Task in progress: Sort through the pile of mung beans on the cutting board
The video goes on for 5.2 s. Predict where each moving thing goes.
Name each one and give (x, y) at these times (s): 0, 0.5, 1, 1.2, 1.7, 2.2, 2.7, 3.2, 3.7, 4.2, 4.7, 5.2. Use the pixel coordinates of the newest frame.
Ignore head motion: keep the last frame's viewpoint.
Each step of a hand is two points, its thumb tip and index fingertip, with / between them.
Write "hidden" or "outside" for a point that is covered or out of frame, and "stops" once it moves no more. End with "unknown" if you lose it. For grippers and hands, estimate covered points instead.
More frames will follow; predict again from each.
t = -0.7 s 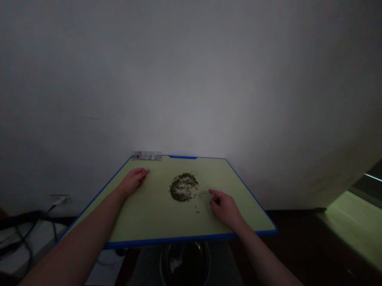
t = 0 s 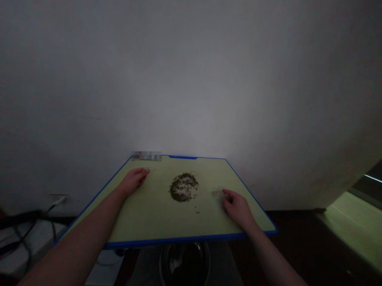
clear plastic semicircular scraper: (219, 196) (219, 176) (206, 180) (203, 184) (209, 199) (219, 196) (206, 188) (209, 193) (207, 195) (205, 200) (203, 203) (205, 204)
right hand: (226, 199)/(223, 191) (224, 179)/(221, 171) (214, 184)/(209, 176) (212, 188)/(205, 179) (217, 204)/(211, 195) (225, 200)/(220, 192) (215, 189)/(208, 182) (218, 196)/(210, 189) (218, 197)/(208, 190) (217, 201)/(207, 193) (217, 203)/(205, 196) (218, 205)/(208, 196)

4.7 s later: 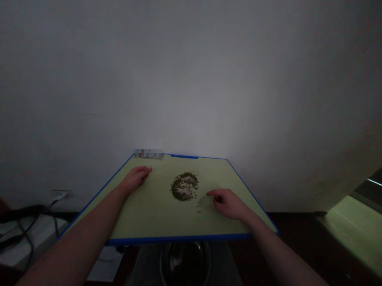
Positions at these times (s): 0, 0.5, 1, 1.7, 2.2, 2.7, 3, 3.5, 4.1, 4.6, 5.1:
clear plastic semicircular scraper: (205, 203) (206, 203) (208, 200) (205, 195) (207, 198) (203, 192) (215, 191) (204, 193) (222, 188) (205, 187) (221, 183)
right hand: (219, 203)/(207, 195) (219, 205)/(209, 196) (216, 202)/(209, 191) (214, 198)/(207, 187) (217, 202)/(210, 191) (210, 197)/(205, 186) (221, 195)/(218, 186) (212, 197)/(207, 186) (227, 193)/(224, 183) (211, 189)/(208, 180) (227, 185)/(225, 176)

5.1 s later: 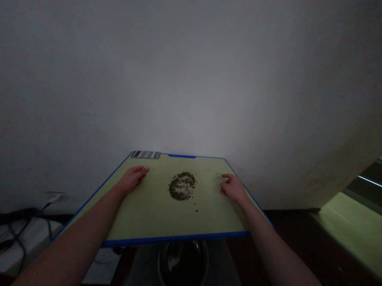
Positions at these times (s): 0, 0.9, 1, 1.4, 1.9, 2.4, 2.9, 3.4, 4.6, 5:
clear plastic semicircular scraper: (218, 182) (220, 182) (214, 183) (200, 188) (199, 191) (197, 194) (192, 208) (198, 209) (180, 215) (198, 209)
right hand: (224, 184)/(223, 175) (226, 185)/(221, 186) (223, 186)/(218, 185) (209, 194)/(203, 188) (208, 197)/(201, 191) (206, 199)/(199, 196) (202, 202)/(192, 201) (209, 205)/(200, 204) (186, 205)/(177, 209) (207, 207)/(199, 201)

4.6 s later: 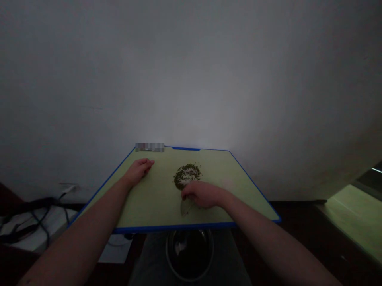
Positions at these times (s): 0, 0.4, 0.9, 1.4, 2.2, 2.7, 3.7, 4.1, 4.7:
clear plastic semicircular scraper: (186, 206) (204, 200) (195, 214) (197, 215) (201, 196) (189, 199) (209, 195) (205, 201) (198, 219)
right hand: (192, 196)/(183, 200) (213, 198)/(204, 192) (204, 210)/(194, 206) (208, 211)/(199, 206) (207, 207)/(201, 202) (194, 209)/(191, 207) (215, 198)/(208, 196) (215, 204)/(206, 202) (208, 221)/(199, 218)

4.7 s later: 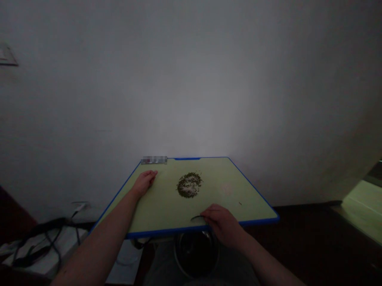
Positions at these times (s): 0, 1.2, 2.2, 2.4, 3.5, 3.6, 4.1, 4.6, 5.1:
clear plastic semicircular scraper: (198, 218) (211, 204) (215, 190) (204, 189) (209, 186) (204, 185) (211, 185) (205, 185) (219, 180)
right hand: (207, 218)/(199, 217) (216, 205)/(213, 197) (220, 191)/(216, 185) (210, 191)/(206, 185) (214, 187)/(209, 183) (210, 186)/(206, 182) (217, 186)/(213, 183) (212, 184)/(207, 181) (223, 179)/(220, 175)

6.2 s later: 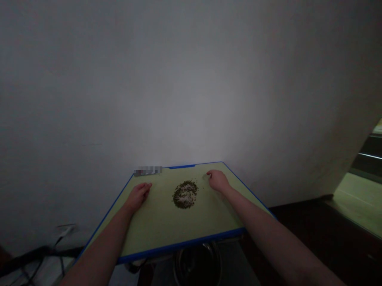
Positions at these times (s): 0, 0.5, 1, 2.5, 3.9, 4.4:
clear plastic semicircular scraper: (206, 179) (202, 187) (200, 189) (199, 195) (195, 210) (212, 198)
right hand: (212, 178)/(207, 175) (209, 188)/(204, 185) (208, 190)/(203, 187) (207, 197)/(201, 194) (206, 209)/(198, 206) (218, 195)/(212, 192)

